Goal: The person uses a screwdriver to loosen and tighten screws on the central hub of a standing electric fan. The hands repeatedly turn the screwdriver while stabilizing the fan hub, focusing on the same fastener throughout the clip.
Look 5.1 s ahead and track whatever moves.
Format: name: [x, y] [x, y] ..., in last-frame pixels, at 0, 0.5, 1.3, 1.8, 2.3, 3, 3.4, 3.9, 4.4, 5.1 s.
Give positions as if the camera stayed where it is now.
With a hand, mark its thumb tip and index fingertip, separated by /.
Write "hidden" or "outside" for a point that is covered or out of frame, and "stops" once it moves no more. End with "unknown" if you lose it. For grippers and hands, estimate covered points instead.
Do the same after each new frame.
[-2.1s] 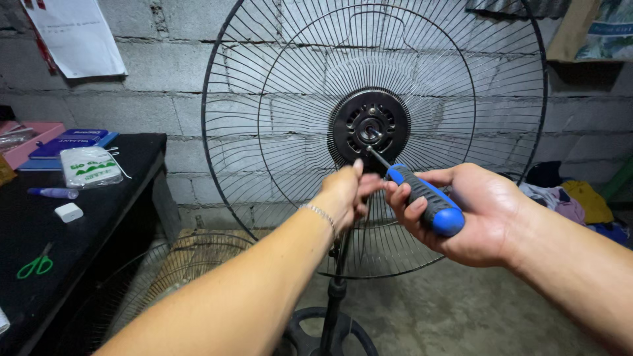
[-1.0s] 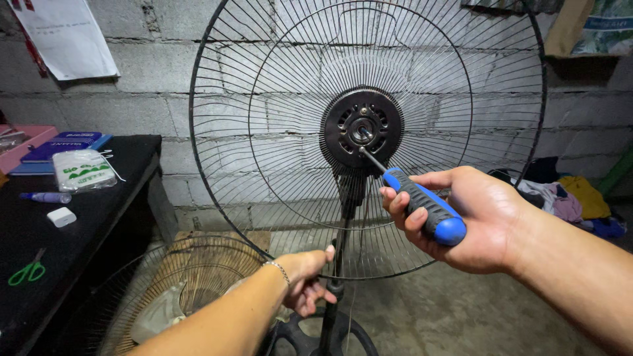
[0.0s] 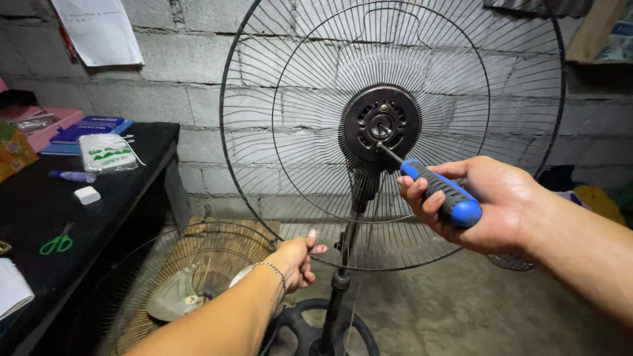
blue and black screwdriver: [433, 186] [434, 177] [416, 187] [416, 189] [418, 188] [415, 192] [416, 188] [406, 200] [415, 189] [415, 191]
left hand: [312, 232]/[323, 250] [318, 233]/[328, 250] [322, 232]/[330, 250] [323, 233]/[332, 252] [323, 233]/[331, 251] [322, 233]/[332, 250] [321, 231]/[333, 255] [343, 238]/[354, 276] [398, 153]/[389, 172] [404, 145]/[394, 168]
right hand: [429, 174]/[405, 180] [416, 140]/[406, 165] [412, 164]/[398, 176] [413, 165]/[401, 179] [400, 160]/[401, 177] [401, 164]/[398, 185] [411, 163]/[390, 179] [401, 172]/[391, 192] [406, 165]/[384, 178] [411, 169]/[394, 185]

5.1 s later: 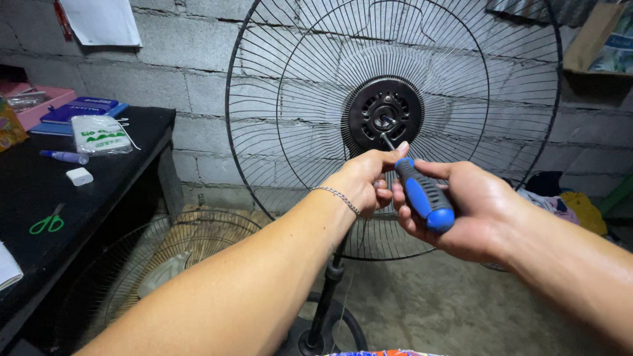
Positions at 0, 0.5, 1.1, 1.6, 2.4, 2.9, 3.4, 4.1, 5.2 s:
left hand: [407, 141]/[397, 164] [397, 142]/[402, 160] [403, 146]/[402, 161] [405, 147]/[400, 159] [405, 149]/[411, 160] [400, 144]/[405, 160] [399, 152]/[395, 157] [401, 151]/[412, 152] [398, 147]/[395, 157]
right hand: [416, 164]/[398, 180] [415, 162]/[400, 172] [414, 167]/[405, 178] [412, 161]/[406, 163] [418, 163]/[409, 170] [427, 171]/[405, 173] [413, 159]/[399, 167] [428, 168]/[400, 173] [417, 159]/[407, 164]

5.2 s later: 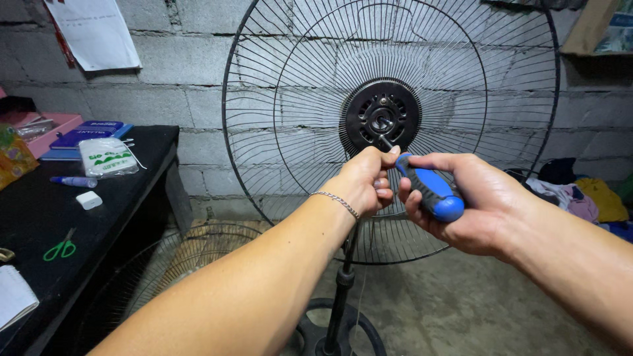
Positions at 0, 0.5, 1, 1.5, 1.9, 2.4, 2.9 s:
left hand: [397, 149]/[394, 159] [396, 145]/[397, 161] [397, 146]/[407, 152] [398, 146]/[410, 149] [397, 148]/[406, 156] [366, 183]/[367, 196] [393, 116]/[397, 132]
right hand: [414, 161]/[404, 166] [423, 165]/[400, 176] [412, 158]/[403, 168] [422, 156]/[400, 164] [412, 163]/[406, 176] stops

